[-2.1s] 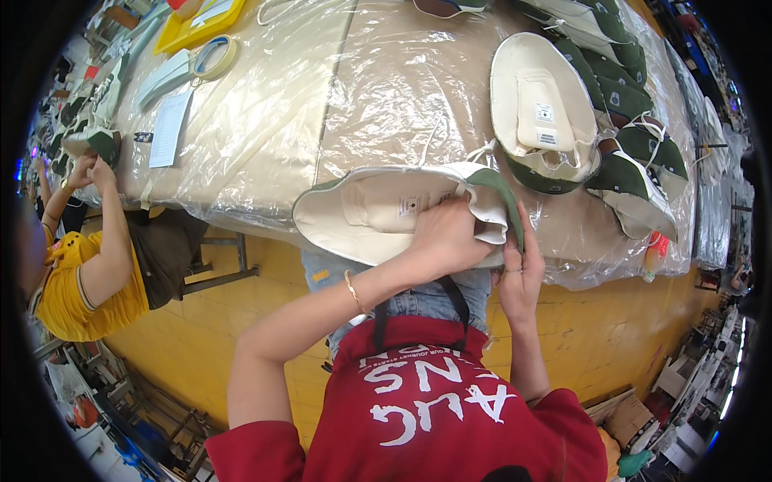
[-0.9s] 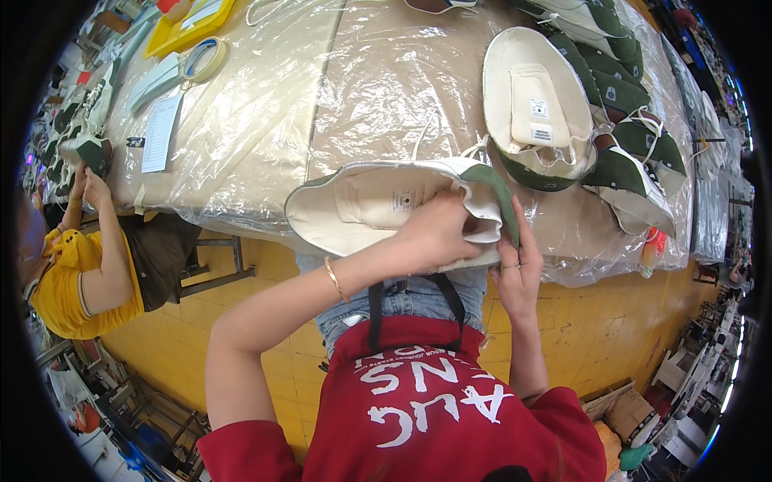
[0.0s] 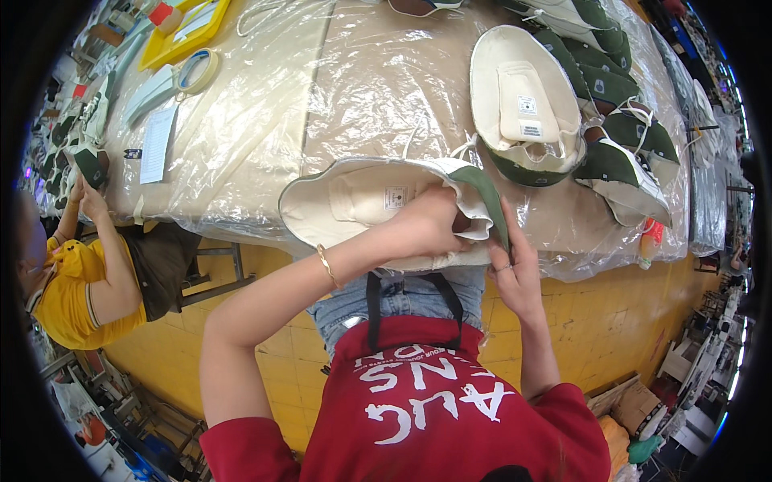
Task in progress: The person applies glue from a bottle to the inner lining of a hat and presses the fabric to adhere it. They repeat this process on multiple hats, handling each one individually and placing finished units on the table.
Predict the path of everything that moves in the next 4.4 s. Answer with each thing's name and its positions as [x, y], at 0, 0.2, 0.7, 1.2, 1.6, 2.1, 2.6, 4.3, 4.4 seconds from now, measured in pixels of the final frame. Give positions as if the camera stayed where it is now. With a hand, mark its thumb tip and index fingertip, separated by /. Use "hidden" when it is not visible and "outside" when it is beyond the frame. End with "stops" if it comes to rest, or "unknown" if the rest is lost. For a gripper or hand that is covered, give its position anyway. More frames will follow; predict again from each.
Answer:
green shoe upper with cream lining: [391, 211] [390, 214] [389, 204] [392, 196] [390, 195] [382, 188] [386, 185] [408, 195] [411, 196]
glue bottle with red label: [650, 237] [650, 237] [650, 237] [650, 237] [650, 237] [650, 237] [650, 238] [500, 140] [509, 146]
left hand: [469, 244]/[456, 220] [466, 248]/[453, 225] [460, 237]/[460, 213] [466, 225]/[463, 194] [462, 218]/[482, 179] [453, 214]/[463, 179] [449, 216]/[458, 180] [470, 221]/[480, 180] [470, 219]/[480, 179]
right hand: [493, 243]/[502, 198] [496, 246]/[504, 200] [496, 242]/[502, 196] [497, 199]/[506, 162] [485, 199]/[497, 147] [662, 191]/[666, 183] [645, 222]/[660, 227] [576, 112]/[527, 121] [581, 119]/[534, 125]

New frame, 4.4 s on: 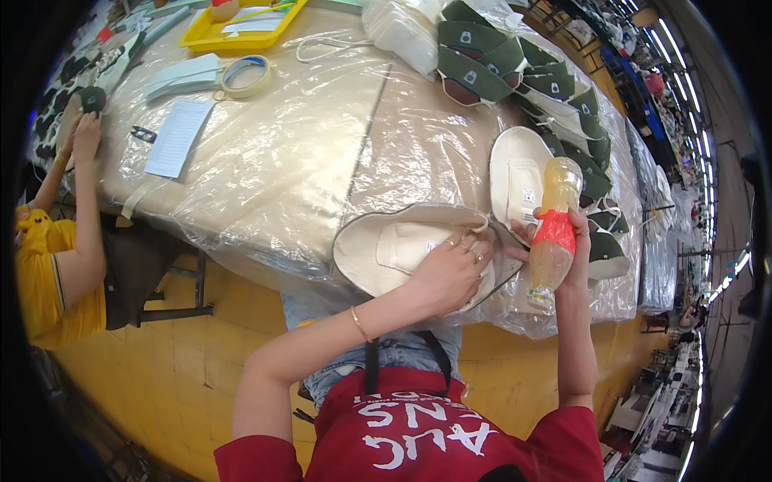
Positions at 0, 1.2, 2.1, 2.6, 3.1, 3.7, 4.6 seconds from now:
green shoe upper with cream lining: [425, 254] [418, 238] [430, 245] [431, 243] [431, 229] [425, 217] [427, 221]
glue bottle with red label: [555, 231] [441, 207] [460, 142] [404, 171] [463, 155] [436, 231] [410, 211]
left hand: [474, 280]/[486, 248] [481, 261]/[482, 244] [470, 269]/[480, 240] [474, 268]/[481, 241] [469, 263]/[477, 243] [475, 261]/[470, 252] [474, 260]/[476, 246]
right hand: [575, 210]/[539, 211] [477, 223]/[470, 182] [526, 110]/[512, 114] [458, 190]/[468, 155] [492, 136]/[491, 133] [495, 226]/[492, 197] [478, 218]/[469, 178]

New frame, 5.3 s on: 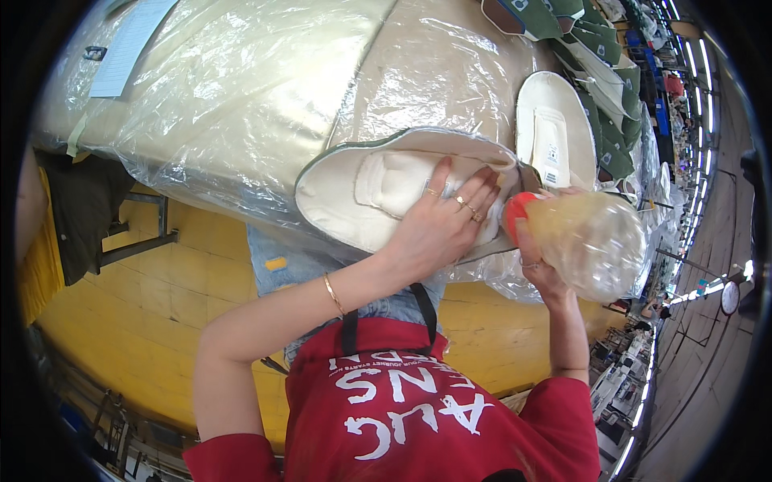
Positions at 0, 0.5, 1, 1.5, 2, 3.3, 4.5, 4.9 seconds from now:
green shoe upper with cream lining: [410, 193] [411, 196] [409, 200] [406, 190] [406, 187] [380, 119] [405, 122] [405, 122]
green shoe upper with cream lining: [555, 136] [555, 136] [555, 136] [555, 136] [555, 136] [555, 136] [504, 172] [502, 170]
glue bottle with red label: [569, 235] [584, 226] [549, 239] [524, 246] [493, 239] [641, 332] [564, 229] [564, 229]
left hand: [473, 225]/[489, 191] [466, 225]/[479, 188] [471, 230]/[485, 190] [464, 222]/[481, 187] [476, 236]/[493, 193] [370, 190]/[404, 179] [527, 208]/[506, 213] [537, 204]/[514, 209]
right hand: [514, 224]/[535, 194] [542, 234]/[590, 185] [499, 245]/[518, 206] [491, 256]/[505, 211] [491, 242]/[501, 204] [647, 346]/[658, 310] [530, 279]/[536, 262] [544, 259]/[552, 244]

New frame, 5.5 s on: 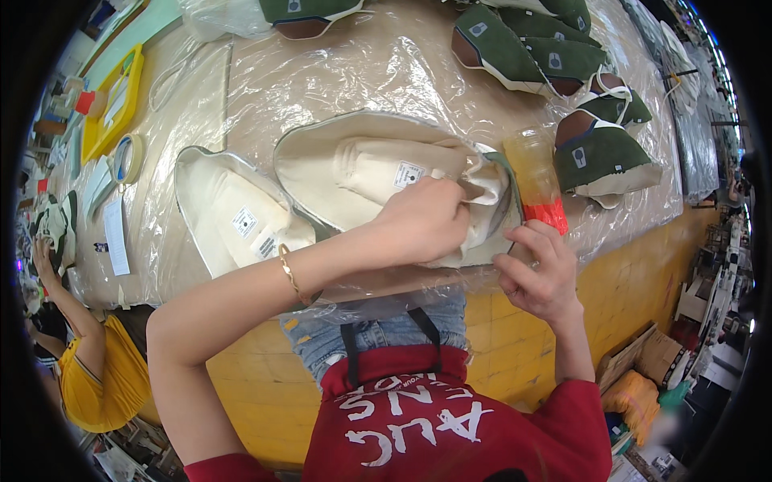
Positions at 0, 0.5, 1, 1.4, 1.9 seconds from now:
left hand: [461, 211]/[455, 213] [473, 224]/[475, 236] [463, 249]/[471, 227] [459, 246]/[444, 237] [466, 232]/[451, 216]

